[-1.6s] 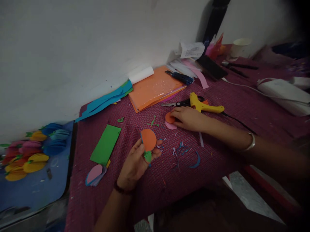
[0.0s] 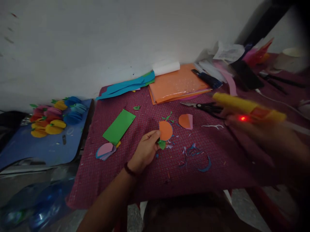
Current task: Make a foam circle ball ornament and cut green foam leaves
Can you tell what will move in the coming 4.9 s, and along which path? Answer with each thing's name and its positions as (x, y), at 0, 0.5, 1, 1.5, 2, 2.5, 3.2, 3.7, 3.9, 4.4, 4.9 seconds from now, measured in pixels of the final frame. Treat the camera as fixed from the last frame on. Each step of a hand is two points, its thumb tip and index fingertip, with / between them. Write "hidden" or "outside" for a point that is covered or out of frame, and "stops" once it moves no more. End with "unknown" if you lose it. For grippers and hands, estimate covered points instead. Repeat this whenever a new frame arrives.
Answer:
layered foam ornament with green leaf: (165, 132) (167, 136) (167, 136) (167, 135) (164, 130) (162, 128) (160, 127) (160, 130) (163, 133) (167, 137) (163, 133)
yellow hot glue gun: (248, 108) (195, 136) (196, 136) (197, 135) (195, 139) (193, 141) (193, 141) (199, 136) (199, 135) (209, 132) (214, 122)
left hand: (163, 131)/(165, 135) (166, 134)/(167, 143) (165, 135)/(165, 146) (165, 134)/(165, 145) (161, 132)/(168, 136) (161, 131)/(165, 131) (157, 129)/(161, 130) (157, 131)/(160, 136) (160, 134)/(162, 139) (164, 136)/(165, 143) (161, 133)/(161, 133)
right hand: (225, 116)/(220, 109) (185, 142)/(187, 140) (185, 142)/(187, 140) (186, 141)/(188, 137) (186, 144)/(185, 141) (185, 149)/(188, 145) (185, 147)/(186, 144) (188, 142)/(190, 139) (189, 141)/(189, 136) (196, 137)/(199, 133) unknown

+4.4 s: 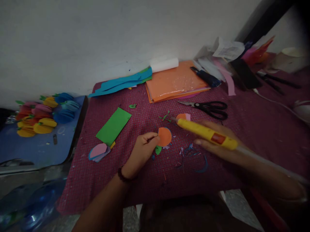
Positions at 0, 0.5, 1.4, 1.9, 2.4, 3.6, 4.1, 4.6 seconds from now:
layered foam ornament with green leaf: (164, 138) (160, 133) (158, 132) (156, 131) (157, 132) (161, 128) (158, 125) (165, 133)
yellow hot glue gun: (208, 134) (217, 129) (232, 119) stops
orange foam half circle: (181, 117) (181, 117) (180, 120) (178, 123) hidden (172, 128) (182, 123) (182, 125)
left hand: (161, 137)/(162, 144) (158, 134)/(158, 133) (154, 128)/(156, 134) (152, 128)/(154, 134) (154, 129)/(156, 135) (164, 137)/(163, 133) (155, 129)/(158, 135) (163, 132)/(158, 136)

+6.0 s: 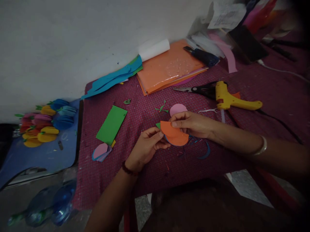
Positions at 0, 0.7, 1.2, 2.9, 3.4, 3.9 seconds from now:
layered foam ornament with green leaf: (166, 135) (167, 135) (167, 133) (152, 122) (134, 111) (147, 114)
orange foam half circle: (173, 132) (174, 128) (175, 125) (196, 103) (220, 69) (200, 121)
left hand: (167, 133)/(165, 135) (168, 135)/(166, 137) (166, 131)/(164, 133) (150, 124)/(147, 123) (135, 118)/(133, 121) (143, 123)/(138, 121)
right hand: (171, 126)/(171, 126) (173, 121)/(176, 124) (175, 119)/(183, 124) (202, 96)/(204, 99) (222, 70)/(223, 72) (201, 116)/(210, 119)

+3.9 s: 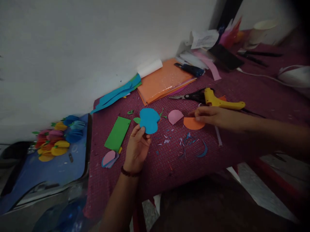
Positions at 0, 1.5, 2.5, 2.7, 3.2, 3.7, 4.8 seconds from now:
layered foam ornament with green leaf: (148, 121) (166, 141) (169, 142) (170, 142) (170, 142) (171, 142) (174, 145)
orange foam half circle: (194, 123) (188, 156) (180, 154) (181, 154) (181, 153) stops
left hand: (145, 129)/(141, 127) (165, 146)/(163, 147) (174, 148)/(169, 148) (174, 148)/(170, 149) (174, 149)/(171, 149) (175, 150)/(171, 149) (177, 151)/(171, 149)
right hand: (193, 119)/(201, 121) (195, 150)/(201, 155) (185, 148)/(188, 151) (185, 148)/(187, 150) (186, 146)/(189, 149) (185, 144)/(190, 148) (194, 142)/(190, 135)

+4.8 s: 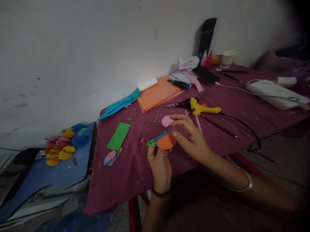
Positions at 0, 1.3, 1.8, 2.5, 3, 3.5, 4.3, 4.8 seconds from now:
layered foam ornament with green leaf: (162, 138) (156, 140) (154, 146) (156, 145) (156, 145) (154, 146) (156, 144) (153, 145)
yellow hot glue gun: (201, 108) (201, 108) (198, 107) (175, 153) (174, 150) (186, 143) (179, 150) (189, 127)
orange foam half circle: (166, 141) (159, 142) (156, 147) (159, 145) (159, 145) (156, 146) (157, 144) (155, 145)
left hand: (164, 143)/(160, 142) (157, 146)/(153, 148) (152, 149)/(149, 151) (157, 149)/(156, 149) (157, 150)/(157, 150) (155, 150)/(152, 150) (153, 149)/(155, 150) (150, 149)/(150, 150)
right hand: (173, 132)/(170, 127) (172, 137)/(170, 135) (205, 113)/(200, 104) (175, 161)/(178, 153) (173, 155)/(178, 150) (182, 150)/(187, 146) (179, 156)/(184, 151) (189, 131)/(192, 128)

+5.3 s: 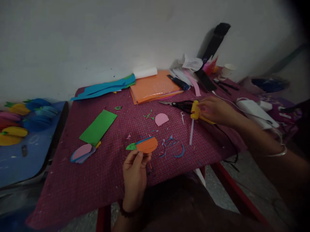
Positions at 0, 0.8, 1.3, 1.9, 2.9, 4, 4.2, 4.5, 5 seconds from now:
pink foam half circle: (161, 119) (159, 119) (162, 132) (157, 140) (150, 148) stops
left hand: (143, 151)/(141, 151) (144, 151)/(142, 151) (145, 150)/(143, 150) (144, 150)/(143, 150) (146, 150)/(146, 148) stops
right hand: (195, 113)/(192, 109) (165, 118)/(161, 120) (166, 129)/(167, 127) (162, 137)/(166, 137) (156, 141)/(158, 144) (155, 142)/(158, 145) (155, 142)/(158, 145) (154, 143)/(159, 145) (154, 142)/(154, 132)

